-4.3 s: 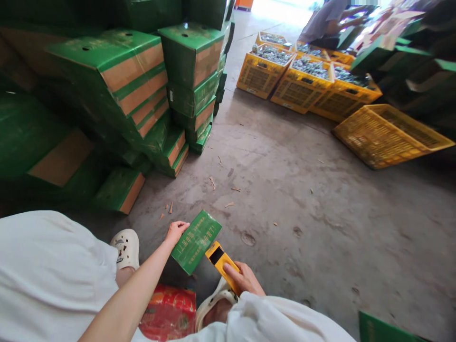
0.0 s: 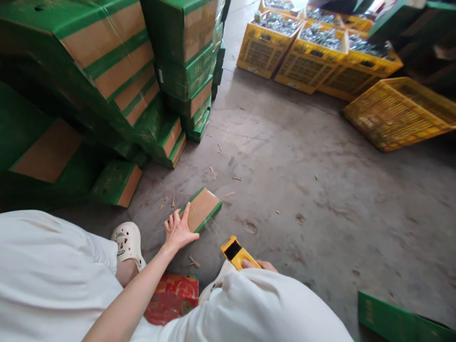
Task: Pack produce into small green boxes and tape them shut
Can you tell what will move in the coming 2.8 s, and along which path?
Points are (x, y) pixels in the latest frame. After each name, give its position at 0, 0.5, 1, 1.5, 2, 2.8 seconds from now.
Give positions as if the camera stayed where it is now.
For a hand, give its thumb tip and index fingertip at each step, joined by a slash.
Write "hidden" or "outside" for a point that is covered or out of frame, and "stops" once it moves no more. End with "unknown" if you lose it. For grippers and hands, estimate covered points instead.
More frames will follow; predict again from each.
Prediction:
yellow tape dispenser: hidden (219, 231) (222, 228) (219, 203) (212, 200) (225, 215)
small green cardboard box: (199, 212) (198, 207) (197, 205) (135, 176) (85, 170) (95, 175)
left hand: (194, 233)/(186, 202) (192, 230)/(189, 200) (194, 230)/(196, 201) (137, 195)/(145, 167) (113, 183)/(109, 156) (122, 191)/(127, 180)

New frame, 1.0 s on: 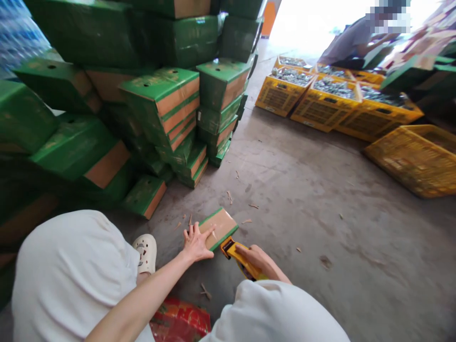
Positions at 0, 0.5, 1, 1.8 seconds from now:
yellow tape dispenser: (241, 258) (244, 230) (238, 226) (248, 243)
small green cardboard box: (215, 229) (169, 193) (130, 182) (133, 187)
left hand: (211, 256)/(214, 224) (168, 210)/(177, 186) (149, 196)/(150, 173) (151, 204)/(156, 195)
right hand: (236, 247)/(246, 261) (236, 216)/(246, 233) (229, 212)/(239, 229) (241, 232)/(250, 245)

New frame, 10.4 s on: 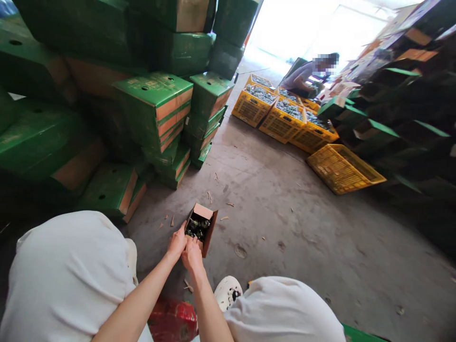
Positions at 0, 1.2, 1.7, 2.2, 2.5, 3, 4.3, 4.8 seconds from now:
small green cardboard box: (199, 230) (202, 230) (197, 228) (196, 230) (195, 229) (213, 237) (219, 247) (219, 249)
left hand: (187, 239)/(185, 221) (186, 249)/(198, 230) (199, 258)/(198, 230) (196, 248)/(201, 231) (196, 247)/(201, 232) (202, 246)/(210, 244) (202, 259)/(211, 245) (200, 254)/(211, 243)
right hand: (187, 249)/(186, 240) (208, 222)/(211, 214) (196, 222)/(202, 218) (203, 220)/(203, 218) (199, 211)/(196, 204) (228, 248)/(224, 225) unknown

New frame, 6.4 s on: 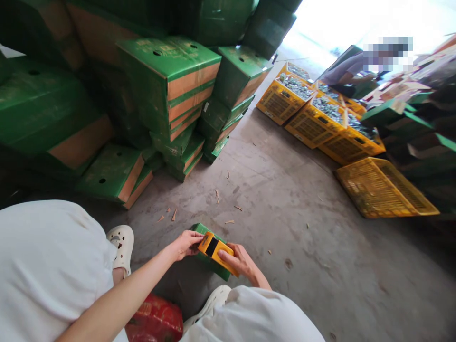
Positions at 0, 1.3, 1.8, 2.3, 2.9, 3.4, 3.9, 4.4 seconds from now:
yellow tape dispenser: (219, 253) (221, 255) (220, 250) (222, 258) (235, 269) (249, 282) (255, 286) (291, 317)
left hand: (208, 238)/(204, 238) (175, 222)/(176, 215) (187, 230)/(188, 219) unknown
right hand: (218, 251)/(226, 258) (220, 255)/(230, 264) (220, 255)/(232, 264) (220, 256)/(230, 265) (224, 263)/(237, 272) (236, 272)/(250, 282) (231, 274)/(249, 283) (272, 305)/(288, 317)

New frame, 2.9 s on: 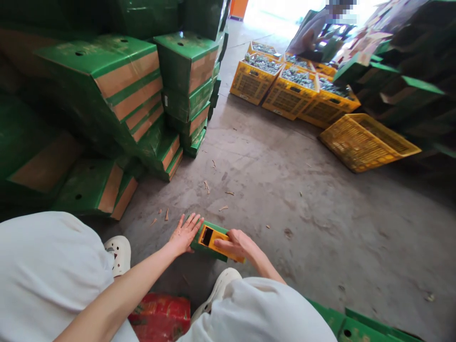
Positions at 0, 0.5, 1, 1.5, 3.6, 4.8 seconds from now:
yellow tape dispenser: (219, 242) (235, 250) (237, 252) (272, 270) (237, 250) hidden
left hand: (191, 251)/(204, 219) (190, 252)/(204, 220) (209, 257)/(220, 226) (207, 256)/(219, 227) (209, 231)/(206, 228) (191, 215)/(188, 217)
right hand: (217, 243)/(231, 248) (230, 249)/(245, 254) (226, 251)/(243, 256) (268, 269)/(284, 276) (236, 248)/(237, 255) unknown

